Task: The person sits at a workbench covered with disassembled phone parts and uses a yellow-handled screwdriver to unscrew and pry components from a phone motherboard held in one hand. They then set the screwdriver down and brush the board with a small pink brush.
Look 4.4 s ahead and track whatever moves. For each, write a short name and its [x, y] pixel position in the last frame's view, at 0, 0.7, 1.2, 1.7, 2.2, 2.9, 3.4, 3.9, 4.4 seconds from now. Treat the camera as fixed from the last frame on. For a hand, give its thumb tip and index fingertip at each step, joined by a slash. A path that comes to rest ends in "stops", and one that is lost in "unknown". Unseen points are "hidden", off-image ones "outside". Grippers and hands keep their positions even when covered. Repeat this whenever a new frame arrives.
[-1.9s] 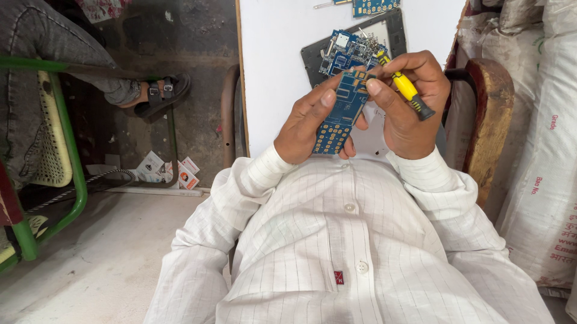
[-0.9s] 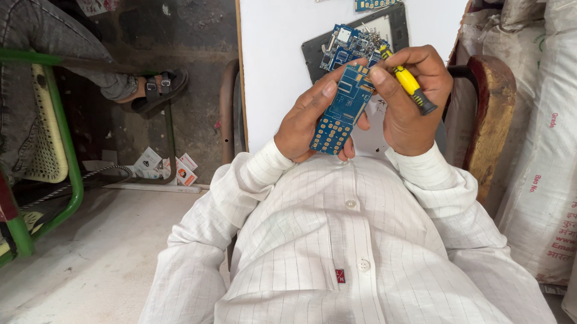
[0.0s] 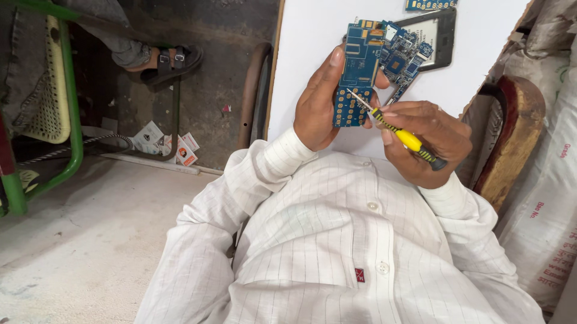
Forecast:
yellow-handled screwdriver: [399, 134] [396, 136] [406, 134] [406, 134] [409, 134] [411, 134] [411, 135] [423, 131] [412, 142]
left hand: [332, 54]/[373, 49] [333, 53]/[376, 50] [331, 56]/[366, 34] [332, 55]/[365, 36] [331, 55]/[365, 35] [333, 56]/[370, 37] [327, 54]/[362, 35] stops
right hand: [387, 128]/[389, 114] [383, 129]/[385, 120] [394, 124]/[394, 116] [392, 124]/[394, 117] [396, 124]/[398, 118] [396, 125]/[399, 119] [399, 127]/[400, 119] [408, 120]/[410, 114] [398, 130]/[398, 127]

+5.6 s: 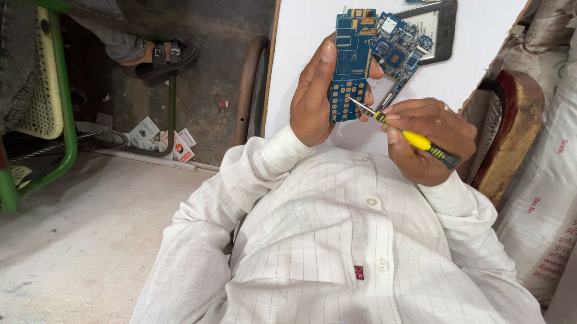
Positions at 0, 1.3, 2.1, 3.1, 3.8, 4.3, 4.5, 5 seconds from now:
yellow-handled screwdriver: [407, 134] [402, 141] [407, 138] [415, 134] [399, 145] [395, 144] [393, 143] [402, 140]
right hand: [393, 125]/[394, 122] [388, 132]/[388, 129] [392, 125]/[392, 123] [403, 123]/[403, 119] [384, 135]/[386, 131] [378, 134]/[380, 131] [376, 135]/[381, 132] [385, 130]/[390, 127]

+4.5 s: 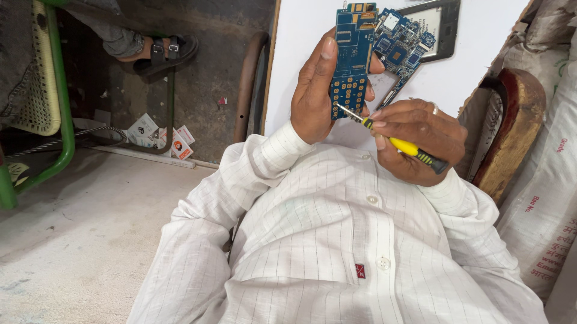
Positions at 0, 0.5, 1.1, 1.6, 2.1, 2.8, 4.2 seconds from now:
yellow-handled screwdriver: [394, 140] [403, 137] [415, 133] [406, 143] [398, 143] [402, 143] [404, 142]
right hand: [377, 132]/[382, 129] [386, 127]/[391, 124] [399, 120]/[402, 119] [389, 131]/[391, 128] [379, 133]/[382, 129] [384, 134]/[387, 131] [387, 133]/[390, 130]

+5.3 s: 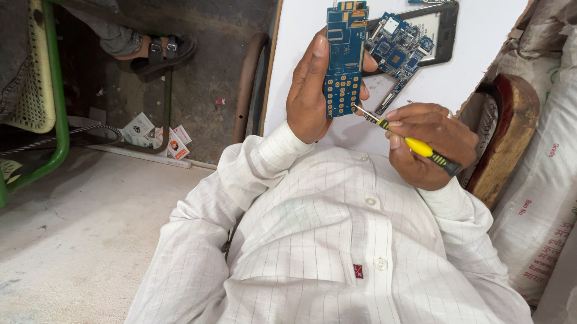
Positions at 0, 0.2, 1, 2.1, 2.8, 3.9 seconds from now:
blue keypad circuit board: [345, 59] [346, 58] [359, 81] [372, 109] stops
yellow-handled screwdriver: [409, 141] [408, 142] [415, 100] [419, 104] stops
left hand: [315, 46]/[351, 23] [316, 47]/[351, 23] [343, 48]/[376, 64] [367, 85]/[388, 76] [375, 103]/[390, 89] [370, 89]/[389, 95]
right hand: [393, 129]/[396, 130] [394, 129]/[398, 130] [398, 103]/[398, 92] [406, 98]/[398, 97] [406, 99]/[402, 97] [407, 101]/[405, 100]

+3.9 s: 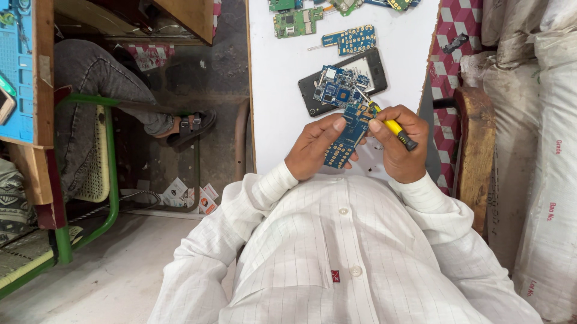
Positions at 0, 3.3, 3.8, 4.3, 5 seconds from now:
blue keypad circuit board: [348, 136] [346, 124] [356, 113] [352, 117] [310, 99]
yellow-handled screwdriver: [389, 122] [373, 137] [380, 128] [379, 133] [369, 121]
right hand: [376, 124]/[375, 123] [354, 140]/[363, 147] [364, 129]/[364, 135] [366, 133]/[362, 137] [346, 146]/[354, 114]

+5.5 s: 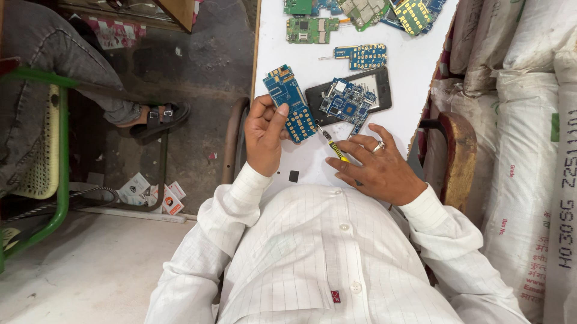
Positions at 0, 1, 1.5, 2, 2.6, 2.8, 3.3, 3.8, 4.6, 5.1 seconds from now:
blue keypad circuit board: [290, 103] [288, 119] [288, 116] [293, 114] [304, 110] [309, 112] [317, 114] [307, 108] [307, 104] [298, 97]
yellow-handled screwdriver: [338, 151] [327, 180] stops
pink toothbrush: hidden hidden hidden [471, 58] [354, 160] [353, 139] [346, 133] [343, 141] [341, 135] [330, 151]
left hand: [284, 107]/[287, 100] [286, 115]/[283, 113] [288, 113]/[285, 112] [269, 101]/[290, 73] [279, 96]/[318, 109] [286, 95]/[322, 106] [292, 98]/[328, 103] [279, 95]/[323, 104] [275, 93]/[321, 99] [269, 91]/[316, 94]

